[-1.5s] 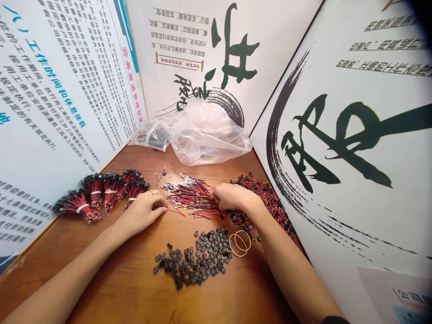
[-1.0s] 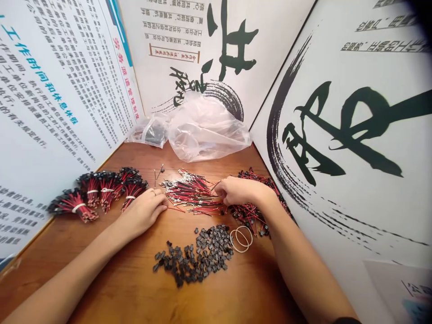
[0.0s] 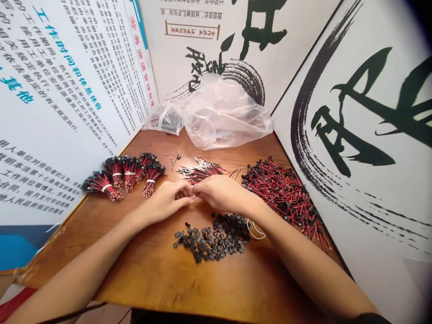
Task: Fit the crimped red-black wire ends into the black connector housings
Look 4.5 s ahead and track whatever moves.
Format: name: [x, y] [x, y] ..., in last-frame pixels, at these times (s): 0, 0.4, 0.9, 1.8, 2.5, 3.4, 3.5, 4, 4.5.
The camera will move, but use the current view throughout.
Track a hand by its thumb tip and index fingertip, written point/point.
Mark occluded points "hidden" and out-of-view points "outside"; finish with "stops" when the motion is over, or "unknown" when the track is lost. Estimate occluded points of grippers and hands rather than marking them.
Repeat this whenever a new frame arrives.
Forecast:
black connector housing: hidden [192, 219] [189, 194] [189, 194] [186, 195] [187, 194] [185, 193] [185, 187] [183, 180]
red crimped wire: hidden hidden hidden hidden [196, 200] [195, 197] [195, 197] [194, 196] [193, 188]
black crimped wire: hidden [197, 194] [196, 194] [196, 197] [192, 192] [191, 190] [190, 190] [190, 189] hidden
left hand: [193, 202]/[191, 201] [192, 216]/[194, 222] [191, 196]/[192, 193] [191, 196]/[192, 192] [191, 198]/[184, 198] [189, 194]/[187, 195] [190, 194]/[187, 195] [188, 191]/[187, 186] [182, 183]/[180, 181]
right hand: [202, 193]/[202, 199] [216, 187]/[216, 195] [203, 194]/[202, 201] [202, 193]/[200, 199] [198, 192]/[196, 198] [194, 194]/[193, 198] [193, 194]/[192, 198] [191, 188]/[193, 192] [199, 184]/[198, 182]

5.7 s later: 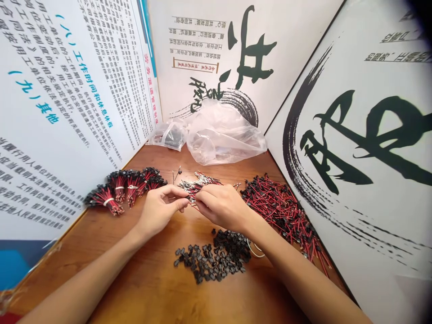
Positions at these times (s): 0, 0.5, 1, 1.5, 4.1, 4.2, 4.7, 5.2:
black connector housing: [189, 197] [187, 196] [187, 199] [189, 202] hidden [197, 198] [197, 203] hidden
red crimped wire: hidden hidden [195, 209] hidden hidden [204, 205] [205, 207] hidden

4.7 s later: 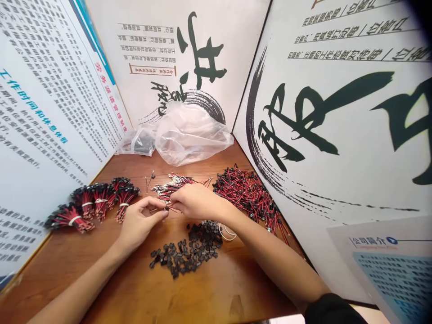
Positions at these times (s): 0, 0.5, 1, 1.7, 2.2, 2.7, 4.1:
black connector housing: hidden hidden hidden [178, 224] [180, 222] [181, 229] [186, 238]
red crimped wire: hidden hidden hidden [190, 220] [186, 225] [187, 228] [189, 239]
left hand: [170, 212]/[164, 208] [170, 213]/[166, 214] [178, 229]/[181, 228] [176, 228]/[178, 227] [181, 225]/[183, 223] [185, 232]/[177, 230] [186, 242]/[181, 243]
right hand: [175, 205]/[177, 211] [219, 185]/[220, 190] [196, 209]/[193, 211] [196, 211]/[187, 210] [193, 225]/[188, 230] [193, 229]/[188, 233] [193, 237]/[193, 246]

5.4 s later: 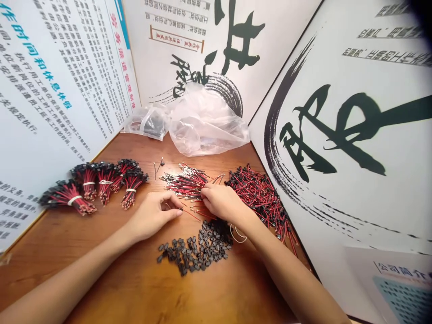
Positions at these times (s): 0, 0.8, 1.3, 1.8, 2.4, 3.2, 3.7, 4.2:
black crimped wire: hidden hidden hidden hidden [195, 203] [186, 202] [185, 205] hidden
right hand: [207, 196]/[205, 201] [206, 198]/[204, 201] [206, 198]/[206, 201] [205, 201]/[205, 204] [207, 203]/[207, 206] [196, 205]/[190, 208] [193, 204]/[188, 209] [189, 205]/[186, 212]

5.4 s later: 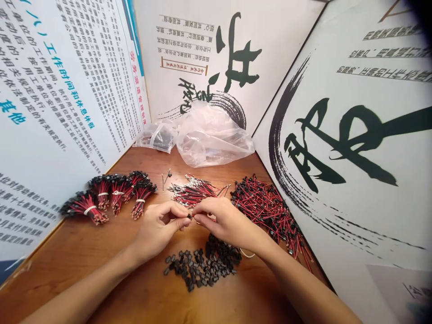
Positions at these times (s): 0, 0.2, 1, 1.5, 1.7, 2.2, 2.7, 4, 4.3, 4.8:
red crimped wire: hidden hidden hidden hidden hidden [214, 216] [219, 227] [216, 239] stops
left hand: [191, 218]/[185, 221] [192, 218]/[187, 222] [194, 219]/[193, 222] [183, 208]/[183, 212] [190, 229]/[194, 228] [200, 248]/[199, 251] [201, 233]/[209, 234] [213, 237]/[210, 236] [213, 238]/[210, 238] [210, 242]/[213, 242]
right hand: [195, 214]/[193, 218] [197, 216]/[197, 222] [228, 212]/[225, 218] [216, 214]/[216, 215] [211, 215]/[211, 216] [224, 217]/[224, 223] [228, 226]/[226, 230] [222, 242]/[217, 243] stops

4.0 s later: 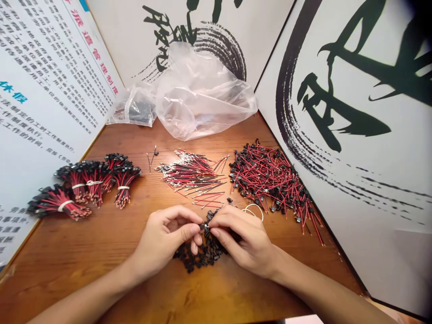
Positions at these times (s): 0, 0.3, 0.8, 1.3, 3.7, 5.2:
black connector housing: [202, 227] [203, 228] [203, 230] [204, 233] [181, 202] [180, 201]
red crimped wire: [208, 228] [208, 229] [209, 229] [209, 232] [196, 203] [194, 205]
left hand: [204, 227]/[201, 225] [204, 228]/[202, 227] [202, 232]/[205, 232] [204, 232]/[205, 235] [183, 201]/[182, 202] [182, 202]/[181, 204]
right hand: [215, 230]/[209, 233] [216, 231]/[209, 234] [215, 228]/[210, 233] [213, 231]/[215, 240] outside [212, 188]/[213, 193]

